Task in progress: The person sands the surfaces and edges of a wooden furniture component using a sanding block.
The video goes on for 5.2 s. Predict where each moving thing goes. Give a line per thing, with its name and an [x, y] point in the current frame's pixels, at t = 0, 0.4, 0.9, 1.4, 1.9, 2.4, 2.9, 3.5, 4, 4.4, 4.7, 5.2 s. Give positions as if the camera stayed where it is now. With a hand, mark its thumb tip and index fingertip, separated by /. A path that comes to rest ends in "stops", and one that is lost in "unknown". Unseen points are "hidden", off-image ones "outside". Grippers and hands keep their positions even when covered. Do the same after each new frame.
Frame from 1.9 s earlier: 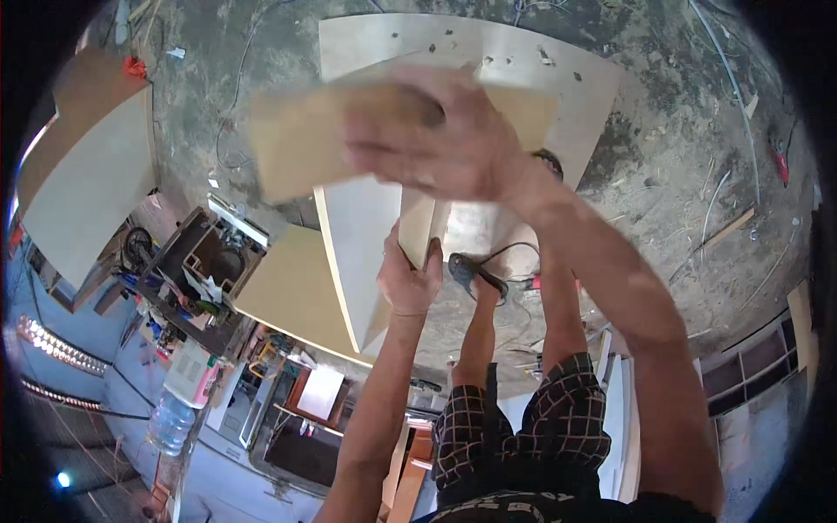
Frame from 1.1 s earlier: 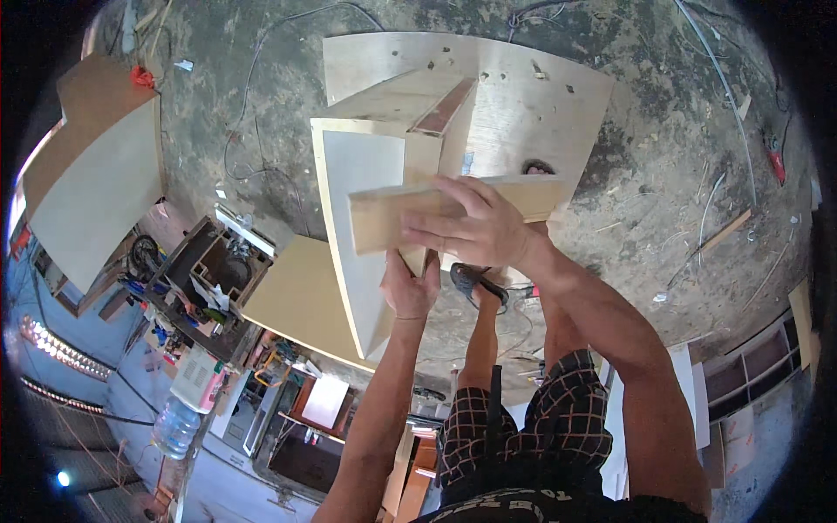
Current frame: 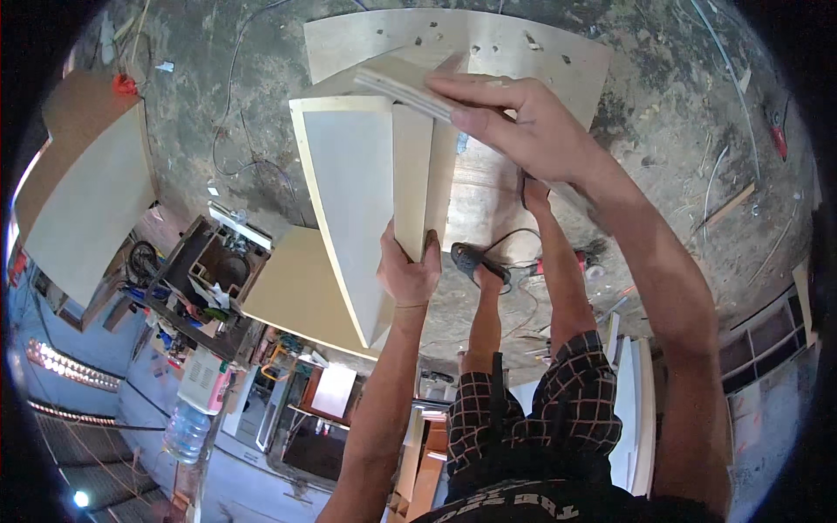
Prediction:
long wooden sanding block: [464, 124] [482, 104] [424, 167] [418, 100] [418, 295] [425, 299] outside [616, 197] [451, 301] [423, 354] [422, 375] [423, 375]
left hand: [431, 232]/[397, 213] [432, 232]/[400, 215] [435, 233]/[406, 211] [442, 229]/[405, 201] [404, 306]/[412, 285] [409, 323]/[410, 308] [481, 171]/[442, 144] [443, 340]/[417, 329] [421, 344]/[408, 351] [413, 341]/[416, 338] [410, 340]/[404, 335] [402, 340]/[403, 337]
right hand: [447, 103]/[425, 73] [451, 90]/[444, 40] [402, 181]/[367, 159] [404, 146]/[374, 122] [413, 283]/[406, 263] [415, 286]/[424, 253] unknown

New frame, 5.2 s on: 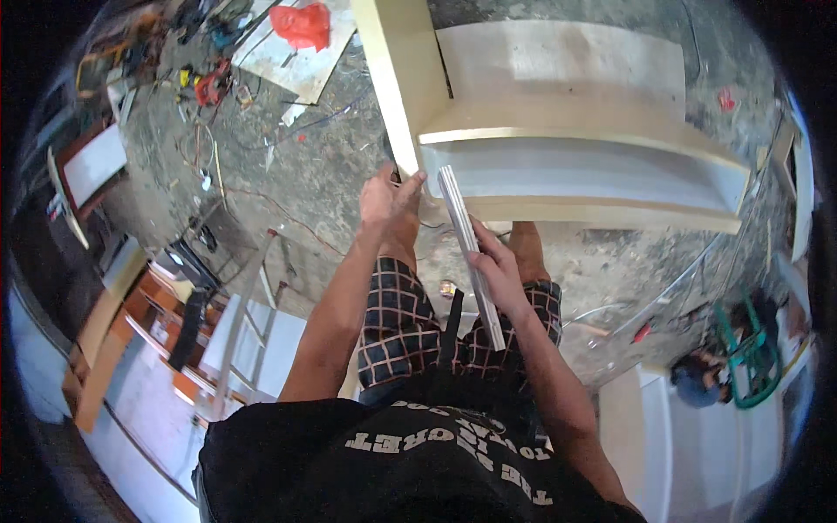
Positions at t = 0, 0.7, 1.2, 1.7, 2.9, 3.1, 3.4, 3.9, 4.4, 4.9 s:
long wooden sanding block: [471, 255] [403, 234] [384, 226] [378, 213] [385, 209] [392, 204] [382, 203] [371, 207] [366, 211] [392, 217]
left hand: [423, 180]/[397, 172] [404, 24]/[367, 20] [386, 18]/[354, 15] [390, 23]/[369, 25] [384, 4]/[367, 5] [384, 3]/[366, 2] [390, 1]/[375, 7] [385, 1]/[367, 5] [390, 9]/[382, 9] [386, 5]/[376, 7]
right hand: [468, 256]/[472, 217] [396, 207]/[437, 196] [382, 196]/[420, 185] [377, 190]/[413, 188] [376, 197]/[413, 189] [379, 192]/[419, 185] [367, 191]/[410, 185] [335, 208]/[383, 198] [340, 216]/[386, 201] [361, 225]/[398, 206]

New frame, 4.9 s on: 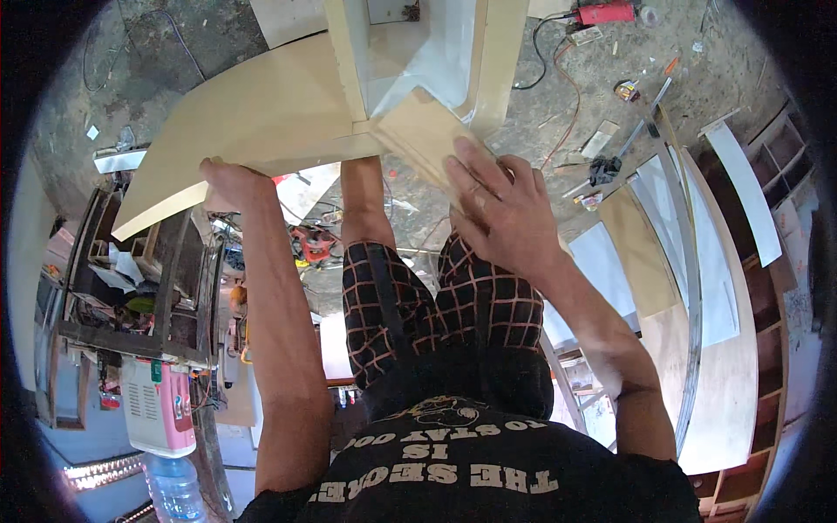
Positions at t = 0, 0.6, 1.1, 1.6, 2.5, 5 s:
long wooden sanding block: [464, 177] [426, 207] [428, 203] [685, 127] [584, 76] [539, 101]
left hand: [203, 155]/[214, 153] [204, 153]/[218, 155] [206, 159]/[220, 166] [210, 154]/[224, 172] [198, 110]/[206, 141] unknown
right hand: [459, 220]/[449, 167] [441, 239]/[417, 187] [435, 239]/[412, 184] [697, 132]/[646, 40] [560, 84]/[523, 37] [527, 104]/[485, 65]

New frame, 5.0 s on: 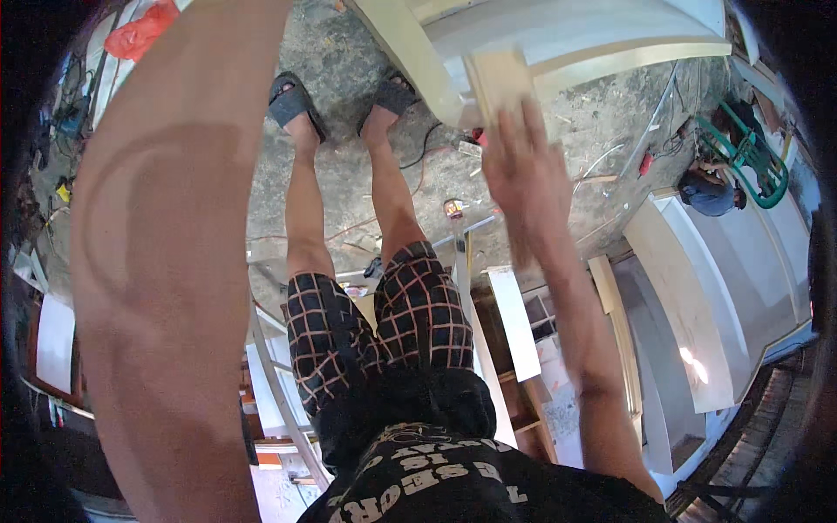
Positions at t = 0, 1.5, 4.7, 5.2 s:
long wooden sanding block: [514, 150] [518, 153] [526, 116] [517, 171]

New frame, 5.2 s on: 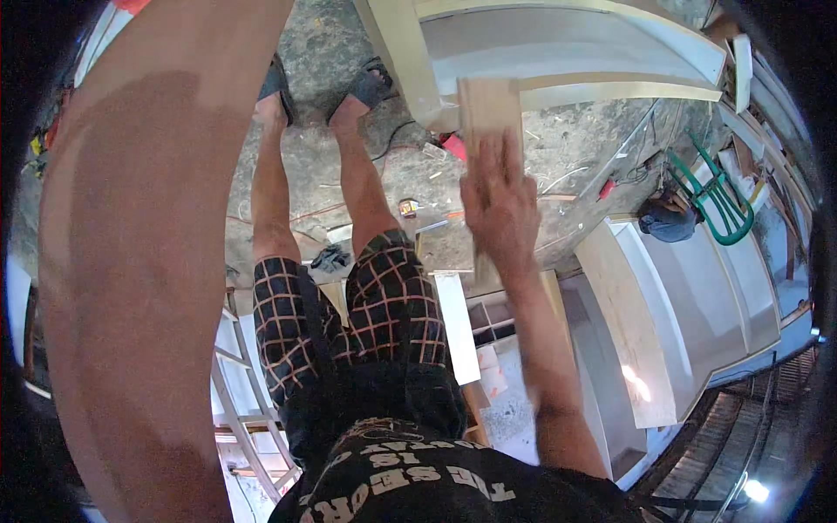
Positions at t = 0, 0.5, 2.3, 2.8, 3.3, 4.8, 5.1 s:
long wooden sanding block: [494, 177] [498, 161] [505, 155] [517, 139] [532, 151] [470, 200] [444, 201]
right hand: [478, 160]/[494, 120] [477, 168]/[497, 126] [498, 153]/[518, 120] [479, 149]/[505, 112] [497, 161]/[539, 139] [475, 191]/[491, 177] [444, 192]/[460, 174]

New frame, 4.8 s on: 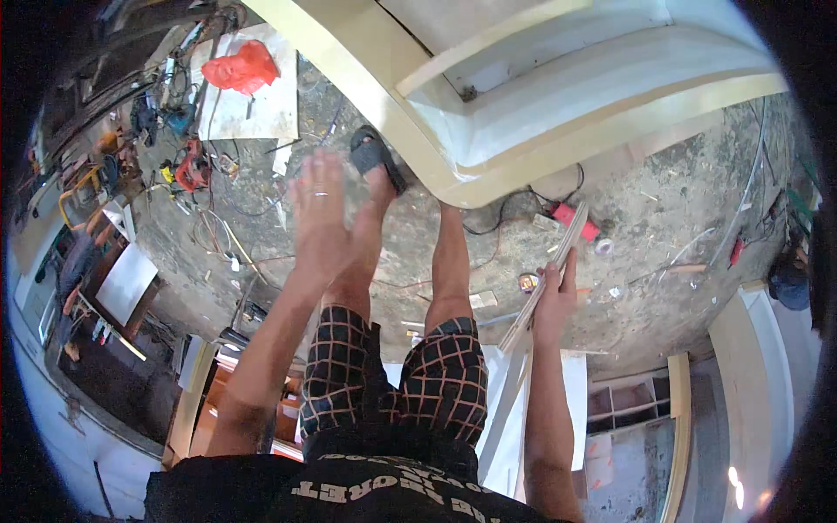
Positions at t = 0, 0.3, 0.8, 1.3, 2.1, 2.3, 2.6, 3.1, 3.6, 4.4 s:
long wooden sanding block: [547, 277] [521, 278] [520, 277] [514, 278] [505, 282] [489, 284] [473, 292] [423, 295] [457, 290] [462, 277]
left hand: [378, 208]/[349, 156] [363, 74]/[318, 50] [361, 84]/[357, 98] [347, 71]/[353, 69] [411, 158]/[379, 135] [445, 201]/[450, 184] [418, 158]/[426, 149] [439, 172]/[433, 157] [464, 197]/[452, 187] [449, 185]/[442, 181]
right hand: [550, 268]/[573, 251] [518, 268]/[540, 249] [516, 269]/[535, 250] [511, 271]/[531, 249] [501, 269]/[518, 254] [489, 270]/[506, 253] [474, 276]/[492, 262] [425, 284]/[447, 269] [454, 277]/[473, 263] [463, 266]/[481, 252]

